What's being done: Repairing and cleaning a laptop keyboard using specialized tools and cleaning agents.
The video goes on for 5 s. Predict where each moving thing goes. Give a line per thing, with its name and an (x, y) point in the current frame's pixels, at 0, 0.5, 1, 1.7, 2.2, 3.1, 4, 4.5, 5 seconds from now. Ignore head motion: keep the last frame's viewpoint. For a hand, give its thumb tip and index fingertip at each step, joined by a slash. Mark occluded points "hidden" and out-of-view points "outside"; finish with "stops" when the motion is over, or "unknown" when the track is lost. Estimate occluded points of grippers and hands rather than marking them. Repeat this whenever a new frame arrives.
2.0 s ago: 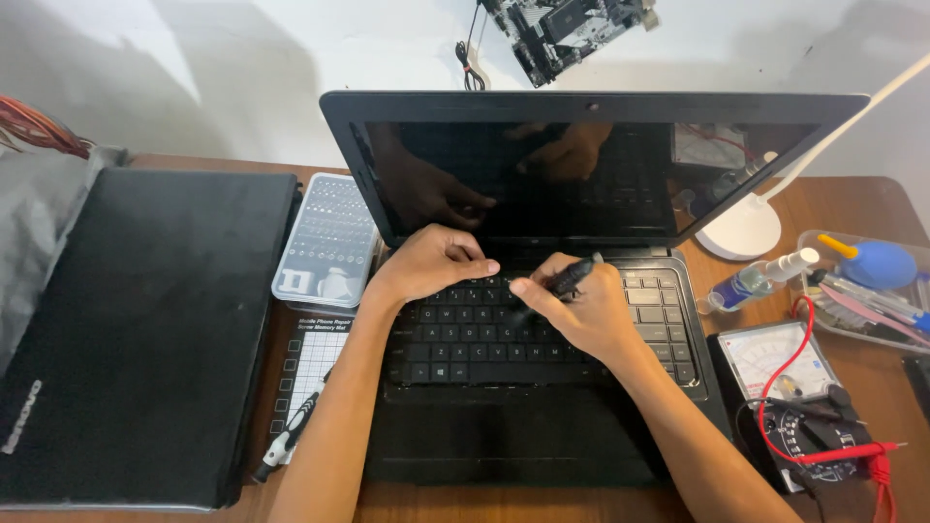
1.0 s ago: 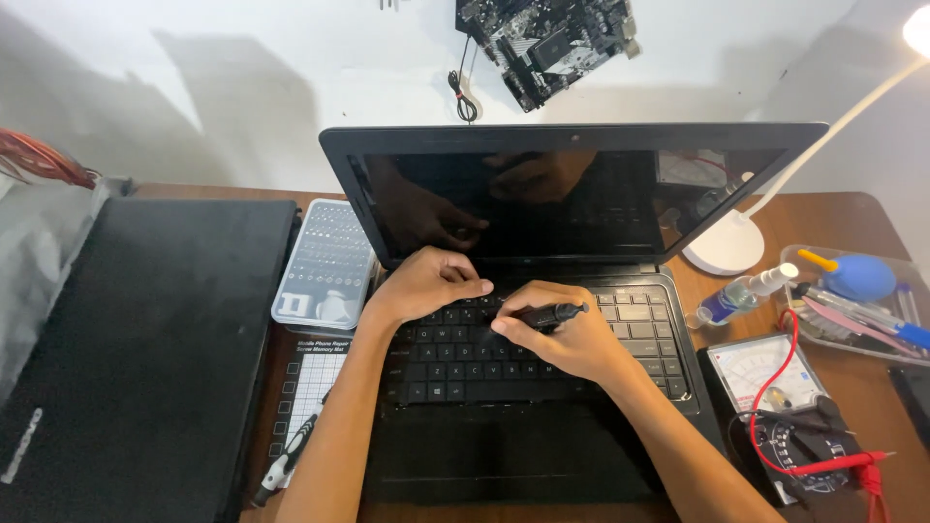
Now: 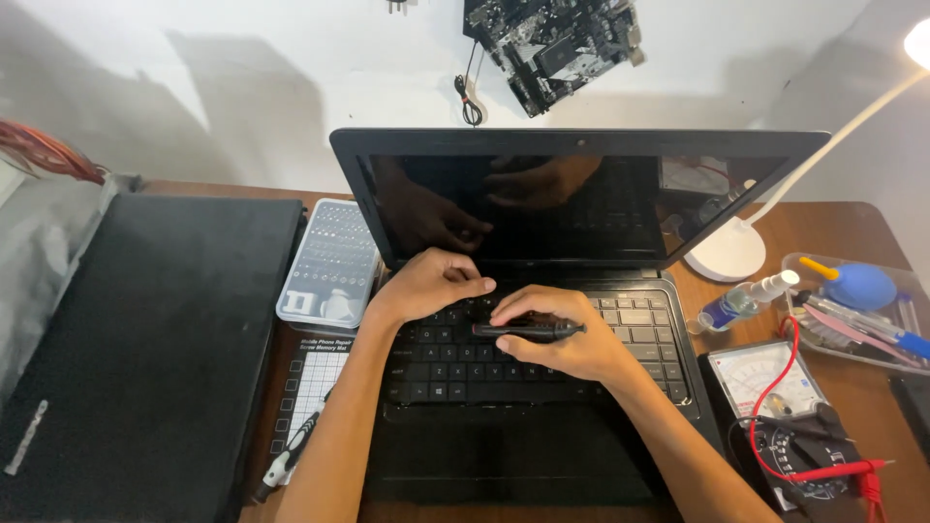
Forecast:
black pen-style cleaning brush: (523, 330) (515, 328) (508, 331) (506, 324) (512, 332) (488, 334) (494, 355) (493, 308) (487, 320)
left hand: (498, 287)/(488, 291) (491, 273)/(488, 293) (492, 273)/(487, 292) (493, 274)/(487, 293) (494, 274)/(487, 293) (474, 244)/(483, 293) (478, 247)/(484, 299) (485, 259)/(481, 295) (488, 271)/(483, 296)
right hand: (501, 339)/(494, 323) (495, 340)/(489, 314) (496, 342)/(486, 319) (496, 329)/(485, 311) (502, 337)/(492, 323) (479, 351)/(475, 321) (494, 356)/(485, 355) (505, 316)/(501, 294) (507, 321)/(497, 311)

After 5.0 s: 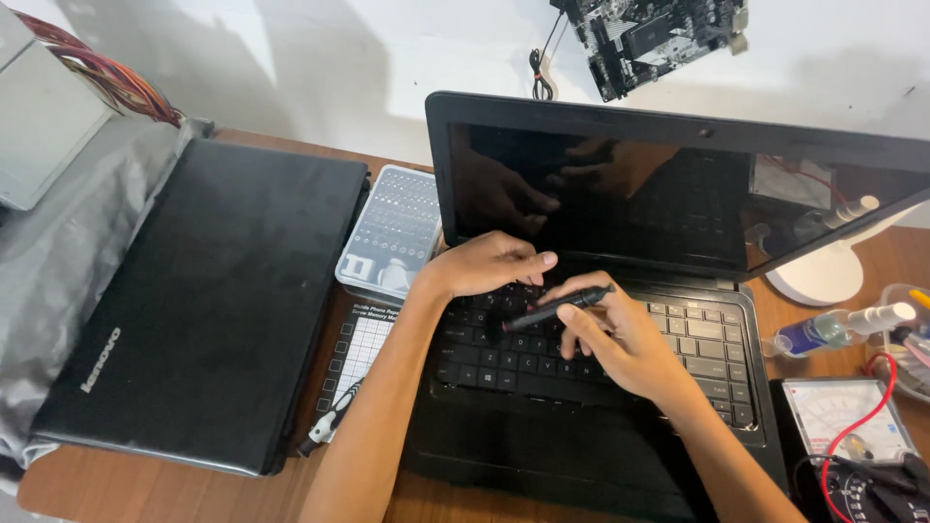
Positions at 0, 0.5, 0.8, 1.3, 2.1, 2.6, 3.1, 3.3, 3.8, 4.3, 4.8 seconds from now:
black pen-style cleaning brush: (549, 311) (547, 311) (545, 321) (547, 304) (553, 303) (574, 309) (583, 302) (588, 299) (593, 308) (564, 322) (531, 339)
left hand: (557, 260)/(544, 285) (544, 278)/(541, 286) (543, 278)/(542, 285) (542, 276)/(542, 284) (547, 268)/(549, 279) stops
right hand: (571, 314)/(560, 302) (566, 316)/(552, 302) (564, 321)/(550, 306) (564, 307)/(555, 292) (570, 301)/(560, 288) (584, 294)/(579, 291) (589, 290)/(589, 275) (592, 289)/(594, 277) (595, 294)/(595, 288) (567, 320)/(564, 305) (535, 349)/(529, 331)

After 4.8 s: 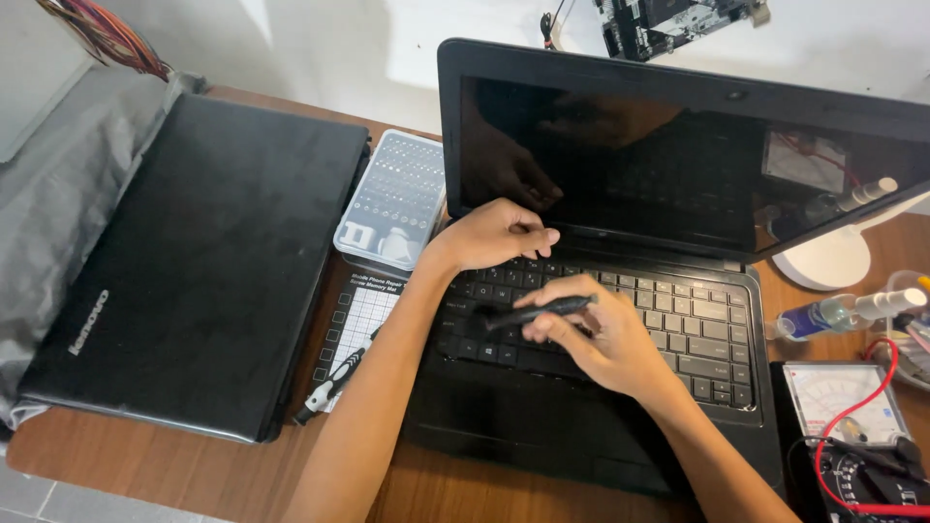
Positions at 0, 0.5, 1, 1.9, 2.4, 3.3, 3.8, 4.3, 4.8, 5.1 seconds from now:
black pen-style cleaning brush: (536, 311) (522, 299) (533, 291) (514, 330) (524, 320) (513, 333) (551, 294) (535, 333) (570, 321) (583, 311)
left hand: (558, 235)/(556, 252) (558, 206)/(553, 248) (540, 186)/(548, 250) (540, 274)/(553, 258) (544, 275)/(553, 258) (544, 275)/(555, 259) (545, 269)/(556, 257) (555, 262)/(554, 260) (556, 252)/(551, 262) (560, 239)/(553, 259)
right hand: (540, 322)/(534, 303) (537, 316)/(529, 287) (539, 305)/(530, 280) (526, 341)/(516, 316) (540, 331)/(531, 308) (527, 337)/(518, 329) (562, 300)/(559, 282) (519, 338)/(509, 328) (542, 315)/(537, 301) (563, 298)/(576, 306)

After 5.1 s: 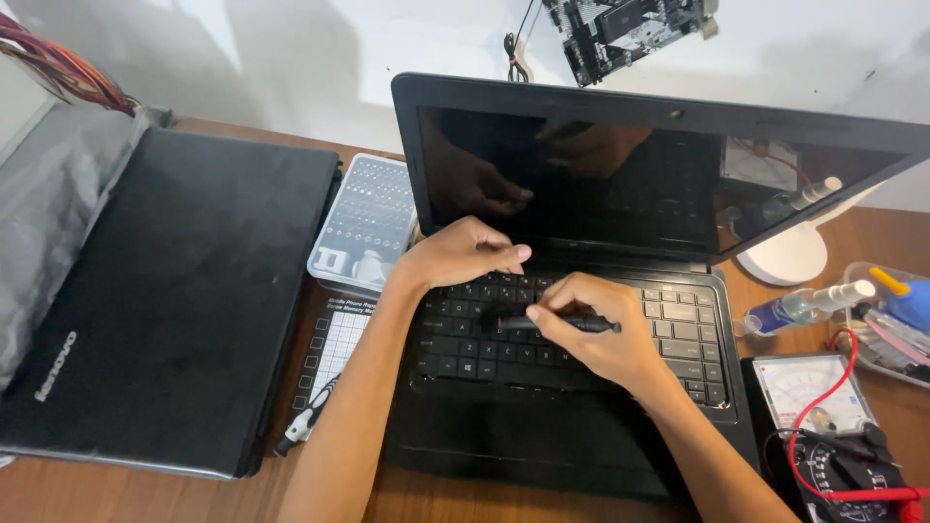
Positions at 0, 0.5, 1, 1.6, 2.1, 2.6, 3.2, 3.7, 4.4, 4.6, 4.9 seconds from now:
black pen-style cleaning brush: (554, 323) (540, 315) (574, 320) (552, 334) (514, 350) (507, 307) (505, 343) (532, 310) (546, 305) (555, 313) (580, 282)
left hand: (529, 253)/(524, 272) (531, 248)/(524, 269) (529, 248)/(523, 269) (532, 276)/(527, 276) (527, 276)/(522, 276) (525, 217)/(524, 273) (528, 269)/(523, 275) stops
right hand: (533, 311)/(546, 318) (522, 330)/(527, 307) (541, 292)/(564, 311) (528, 319)/(537, 332) (498, 373)/(503, 343) (508, 325)/(494, 291) (516, 330)/(508, 342) (525, 307)/(524, 305) (539, 300)/(540, 300) (548, 296)/(548, 304) (572, 268)/(576, 276)

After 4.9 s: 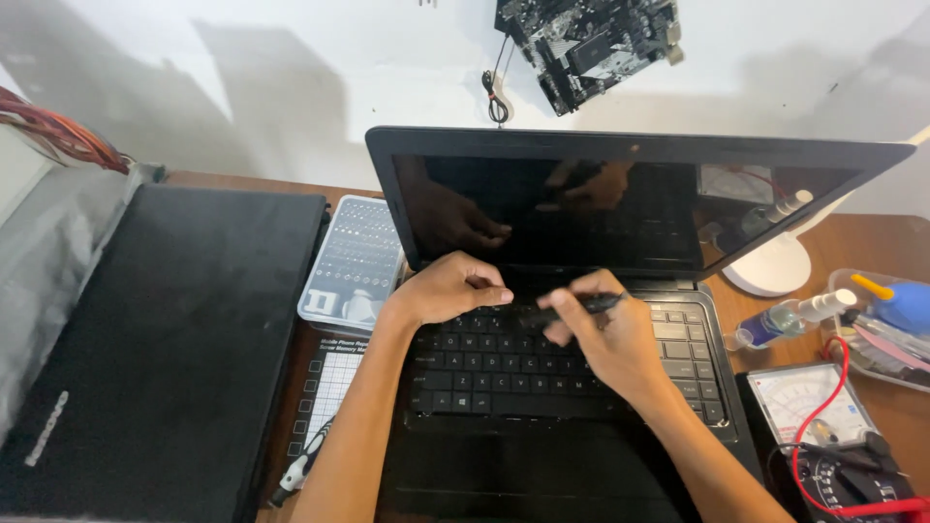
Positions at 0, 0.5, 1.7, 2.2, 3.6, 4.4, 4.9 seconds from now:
black pen-style cleaning brush: (565, 308) (578, 315) (590, 310) (603, 311) (599, 326) (621, 296) (636, 295)
left hand: (510, 293)/(509, 303) (510, 296)/(509, 305) (513, 297)/(510, 308) (516, 310)/(512, 308) (519, 313)/(514, 308) (549, 294)/(508, 308) (534, 282)/(498, 300)
right hand: (556, 295)/(561, 303) (568, 288)/(566, 308) (585, 281)/(581, 303) (594, 276)/(592, 312) (580, 294)/(579, 327) (617, 259)/(609, 279) (594, 301)/(614, 297)

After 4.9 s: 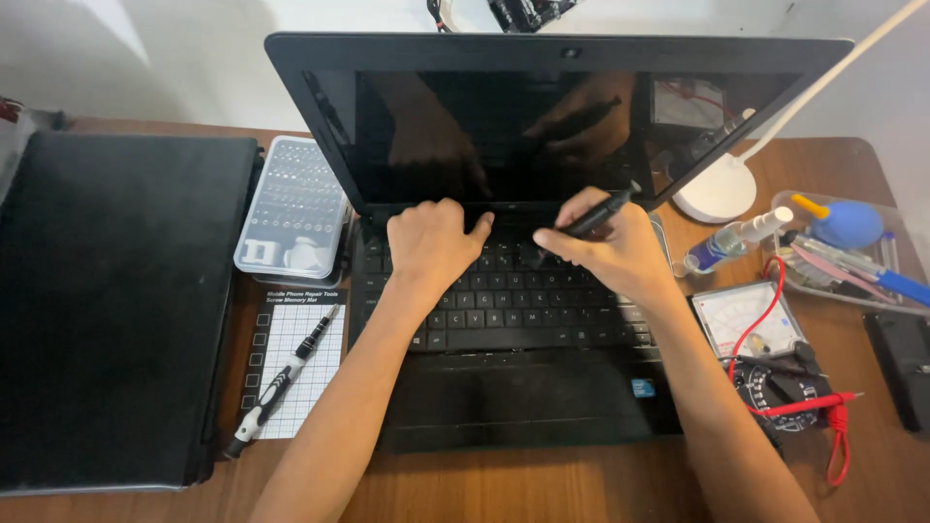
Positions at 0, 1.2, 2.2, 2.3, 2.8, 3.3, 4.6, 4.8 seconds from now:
black pen-style cleaning brush: (584, 222) (589, 262) (588, 276) (590, 269) (579, 279) (553, 299) (594, 256) (610, 251)
left hand: (487, 219)/(452, 240) (493, 220)/(457, 244) (496, 217)/(460, 247) (498, 221)/(459, 250) (505, 227)/(452, 252) (523, 256)/(460, 257) (506, 226)/(467, 258) (518, 241)/(468, 258)
right hand: (544, 231)/(563, 226) (566, 259)/(575, 260) (567, 272)/(582, 279) (566, 270)/(585, 276) (558, 288)/(573, 284) (532, 318)/(536, 296) (575, 235)/(589, 258) (595, 221)/(598, 249)

